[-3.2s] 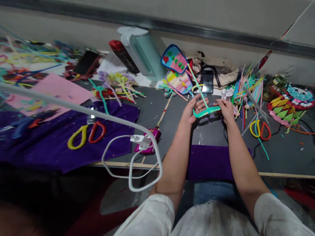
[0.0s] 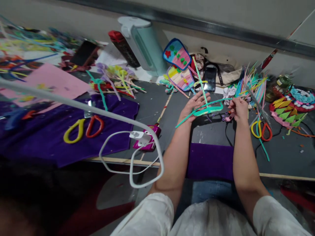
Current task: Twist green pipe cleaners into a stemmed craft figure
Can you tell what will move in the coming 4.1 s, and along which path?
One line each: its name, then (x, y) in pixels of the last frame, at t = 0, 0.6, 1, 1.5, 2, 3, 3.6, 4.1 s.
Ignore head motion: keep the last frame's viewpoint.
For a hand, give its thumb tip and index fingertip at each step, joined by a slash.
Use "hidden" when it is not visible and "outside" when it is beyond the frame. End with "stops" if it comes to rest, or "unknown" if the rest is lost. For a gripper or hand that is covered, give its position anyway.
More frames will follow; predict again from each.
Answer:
green pipe cleaner figure with light green stem and yellow loop: (207, 106) (210, 107) (208, 106) (206, 104) (208, 106) (206, 109) (215, 104) (214, 100)
long teal-green pipe cleaner: (204, 106) (206, 108) (230, 95) (238, 96) (229, 95) (217, 101) (220, 96) (210, 100)
left hand: (201, 101)/(203, 91) (206, 107)/(206, 91) (196, 93)/(202, 88) (190, 91)/(198, 87) (192, 92)/(201, 87) (194, 92)/(203, 90) (207, 102)/(209, 90) (213, 106)/(209, 98)
right hand: (232, 98)/(234, 101) (222, 99)/(223, 97) (244, 90)/(241, 97) (255, 90)/(250, 99) (241, 92)/(241, 99) (222, 96)/(222, 101) (226, 94)/(226, 98) (223, 95)/(225, 95)

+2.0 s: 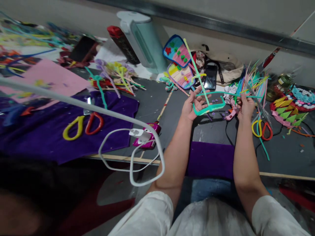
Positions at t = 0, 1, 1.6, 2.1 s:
green pipe cleaner figure with light green stem and yellow loop: (208, 104) (206, 107) (215, 103) (215, 99)
long teal-green pipe cleaner: (230, 94) (218, 100) (220, 94) (211, 98)
left hand: (192, 90)/(201, 85) (194, 90)/(203, 88) (207, 100)/(210, 88) (214, 104)/(210, 96)
right hand: (242, 90)/(241, 97) (223, 94)/(223, 99) (226, 92)/(226, 97) (224, 93)/(226, 94)

